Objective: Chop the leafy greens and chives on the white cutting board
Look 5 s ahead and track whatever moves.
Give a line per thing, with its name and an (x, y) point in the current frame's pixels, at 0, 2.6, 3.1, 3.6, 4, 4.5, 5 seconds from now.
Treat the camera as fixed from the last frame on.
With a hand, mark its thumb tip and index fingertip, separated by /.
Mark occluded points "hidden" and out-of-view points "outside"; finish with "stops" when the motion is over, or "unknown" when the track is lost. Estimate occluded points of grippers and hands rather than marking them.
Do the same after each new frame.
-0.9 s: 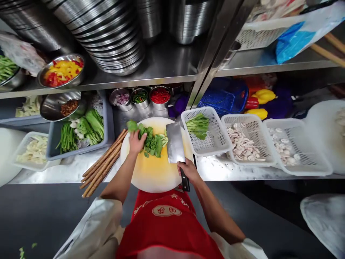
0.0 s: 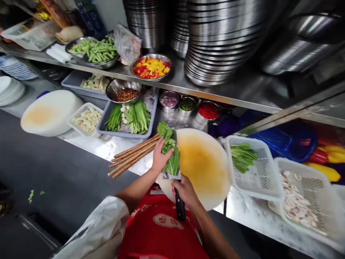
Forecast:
steel cleaver with black handle: (174, 169) (186, 169) (192, 161) (192, 161) (190, 159) (189, 162) (225, 184)
bunch of bok choy: (140, 117) (140, 117) (139, 112) (135, 111) (130, 110) (111, 97) (199, 154)
left hand: (171, 149)/(167, 140) (142, 125)/(138, 127) (145, 124)/(133, 121) unknown
right hand: (171, 181)/(173, 184) (177, 187)/(178, 191) (192, 180)/(191, 183) (191, 179)/(192, 183) (185, 179)/(187, 183) (182, 180)/(184, 183) (219, 205)/(221, 209)

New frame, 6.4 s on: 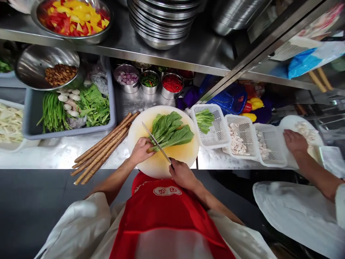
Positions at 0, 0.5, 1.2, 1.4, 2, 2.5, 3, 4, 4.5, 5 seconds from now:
steel cleaver with black handle: (158, 144) (157, 141) (154, 137) (153, 136) (147, 144) (154, 149) (165, 142) (187, 123) (198, 123) (190, 120)
bunch of bok choy: (169, 132) (169, 131) (171, 130) (172, 130) (167, 132) (171, 135) (175, 134) (171, 133) (177, 134) (173, 131)
left hand: (155, 152)/(153, 148) (155, 150)/(153, 147) (154, 150)/(152, 146) (154, 150)/(151, 147) (152, 149)/(149, 143) (151, 151)/(145, 139) (151, 153)/(143, 139) (166, 136)/(155, 121) (171, 148)/(170, 132) (170, 142)/(162, 126)
right hand: (170, 166)/(167, 162) (169, 159)/(169, 161) (165, 159)/(165, 158) (163, 157)/(162, 157) (165, 163)/(162, 161) (161, 171)/(161, 169) (173, 162)/(173, 163) (195, 148)/(195, 151) (203, 148)/(205, 152) (199, 146)/(200, 149)

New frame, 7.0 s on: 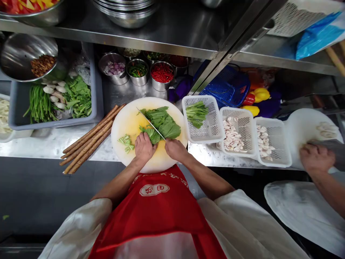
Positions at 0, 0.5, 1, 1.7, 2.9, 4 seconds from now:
steel cleaver with black handle: (153, 126) (167, 127) (203, 154) (200, 155) (174, 141) (125, 149)
bunch of bok choy: (158, 126) (151, 131) (193, 102) (199, 118) stops
cut bok choy leaf tops: hidden (174, 125) (174, 125) (174, 125) (169, 123) (120, 122)
left hand: (154, 144)/(146, 134) (147, 143)/(143, 133) (195, 115)/(192, 109) (178, 100)/(172, 101) (165, 125)/(165, 113) (118, 123)/(110, 115)
right hand: (167, 145)/(167, 144) (177, 151)/(177, 155) (200, 174)/(195, 179) (200, 176)/(197, 182) (173, 155)/(174, 161) (124, 155)/(128, 162)

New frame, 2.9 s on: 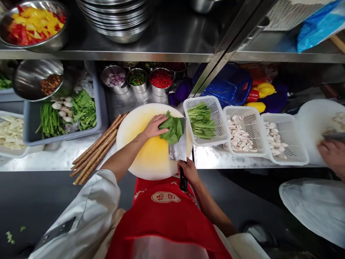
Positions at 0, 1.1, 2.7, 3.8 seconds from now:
steel cleaver with black handle: (178, 145) (134, 157) (93, 108) (165, 138)
cut bok choy leaf tops: (172, 128) (125, 131) outside outside
left hand: (168, 130)/(168, 118) (122, 132)/(114, 125) unknown
right hand: (178, 160)/(180, 166) (129, 164)/(134, 171) (76, 124)/(82, 129) (155, 159)/(161, 150)

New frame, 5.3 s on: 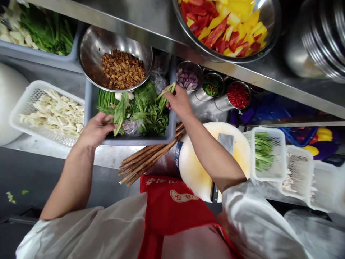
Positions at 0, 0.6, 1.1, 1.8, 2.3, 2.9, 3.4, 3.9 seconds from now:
single leafy green stalk: (166, 94) (206, 158) (209, 168) (210, 162) (195, 165) (199, 166) (195, 165) (194, 165)
left hand: (120, 128)/(115, 116) (142, 124)/(140, 123) (146, 133)/(154, 133) unknown
right hand: (162, 88)/(163, 89) (216, 142)/(212, 142) (215, 160)/(214, 159) (206, 164)/(204, 158) (199, 169)/(195, 162) (201, 172)/(197, 164) (199, 170)/(195, 164) (196, 169)/(193, 163)

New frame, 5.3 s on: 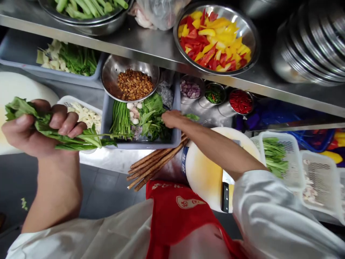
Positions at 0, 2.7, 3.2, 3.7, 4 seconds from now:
single leafy green stalk: (190, 117) (235, 154) stops
handful of loose green leaves: (59, 131) (135, 135) (52, 52) (79, 60) (79, 60)
left hand: (39, 109)/(50, 110) (139, 138)/(141, 134) (27, 42)/(42, 36) unknown
right hand: (159, 118)/(163, 119) (134, 137)/(130, 129) (146, 150)/(143, 136) (165, 144)/(161, 143) (160, 136)/(158, 134)

